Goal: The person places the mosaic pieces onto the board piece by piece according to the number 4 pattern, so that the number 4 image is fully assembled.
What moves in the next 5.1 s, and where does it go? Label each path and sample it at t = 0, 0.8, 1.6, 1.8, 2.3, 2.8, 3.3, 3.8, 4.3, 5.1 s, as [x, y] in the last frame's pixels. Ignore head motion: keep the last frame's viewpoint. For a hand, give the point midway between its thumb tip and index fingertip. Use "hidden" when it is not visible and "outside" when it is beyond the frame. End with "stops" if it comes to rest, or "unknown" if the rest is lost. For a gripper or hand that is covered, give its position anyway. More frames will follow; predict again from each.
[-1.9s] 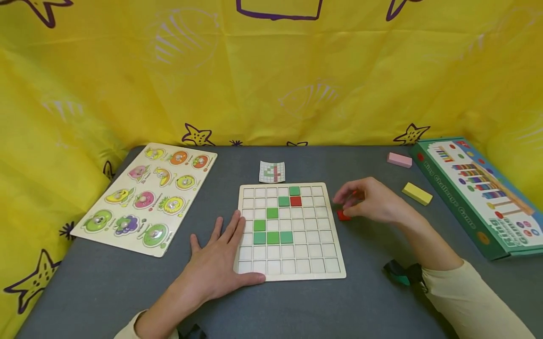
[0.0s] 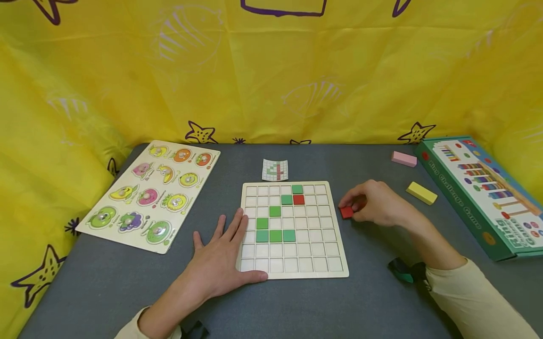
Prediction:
red square mosaic tile: [346, 212] [328, 208] [305, 209] [301, 209] stops
right hand: [347, 213] [327, 211] [306, 211] [302, 212] [299, 214] [299, 213] [310, 198] [339, 185] [357, 183] [359, 192]

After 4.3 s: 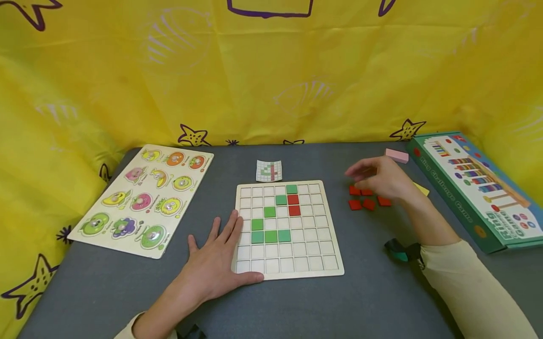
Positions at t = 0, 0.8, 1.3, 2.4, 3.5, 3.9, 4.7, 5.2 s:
red square mosaic tile: [355, 190] [354, 190] [354, 191] [345, 187] [311, 198] [301, 210] [296, 222] [295, 222]
right hand: [350, 181] [353, 190] [355, 192] [342, 188] [311, 199] [301, 213] [296, 224] [296, 224]

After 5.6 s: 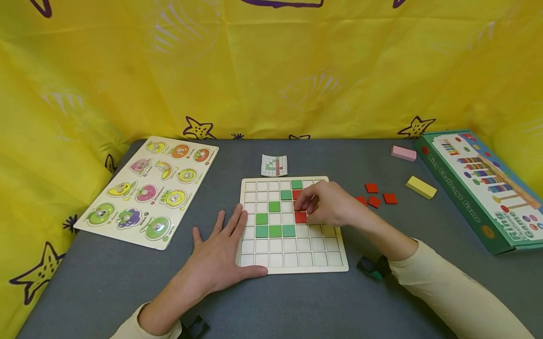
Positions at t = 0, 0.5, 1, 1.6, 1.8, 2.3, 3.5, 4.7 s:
red square mosaic tile: [372, 188] [372, 188] [372, 188] [372, 188] [372, 188] [371, 188] [370, 188] [357, 190]
right hand: [302, 217] [315, 202] [344, 188] [370, 179] [371, 182] [370, 187] [370, 189] [357, 191]

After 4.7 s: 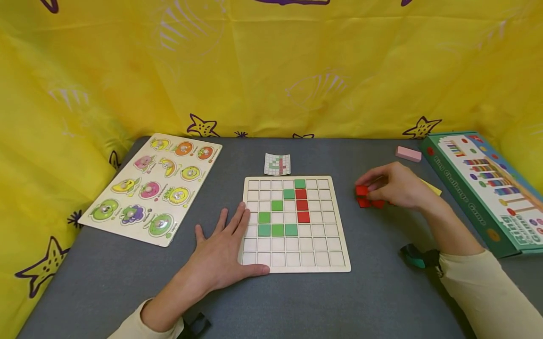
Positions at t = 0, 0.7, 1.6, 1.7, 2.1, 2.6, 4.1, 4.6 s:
red square mosaic tile: [361, 190] [341, 201] [316, 221] [315, 222] [309, 227] [305, 229] stops
right hand: [360, 191] [339, 203] [316, 224] [314, 226] [309, 230] [306, 232] [321, 214] [343, 198]

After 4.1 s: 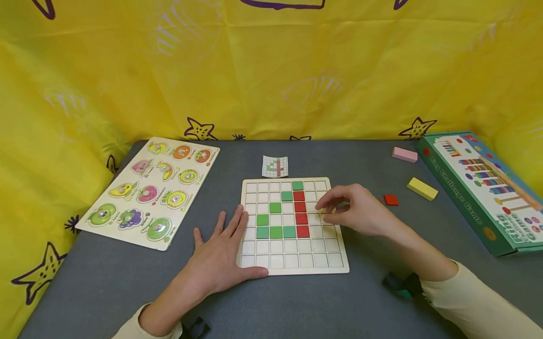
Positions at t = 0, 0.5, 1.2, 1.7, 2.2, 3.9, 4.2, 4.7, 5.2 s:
red square mosaic tile: [361, 202] [361, 202] [361, 202] [361, 202] [361, 205] [338, 212] [333, 216] [322, 226] [311, 237]
right hand: [319, 216] [341, 199] [360, 197] [361, 204] [360, 206] [336, 214] [330, 219] [318, 230] [310, 240]

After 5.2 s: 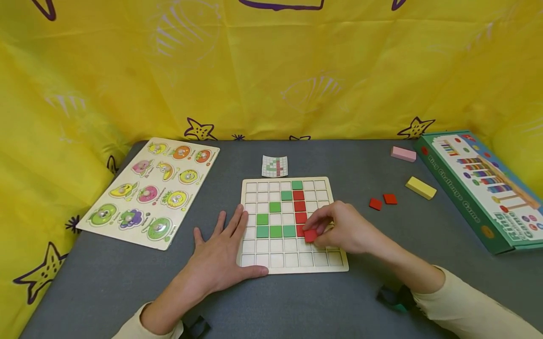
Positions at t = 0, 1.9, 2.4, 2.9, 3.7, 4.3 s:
right hand: [310, 239] [314, 231] [338, 212] [360, 199] [374, 196] [375, 202]

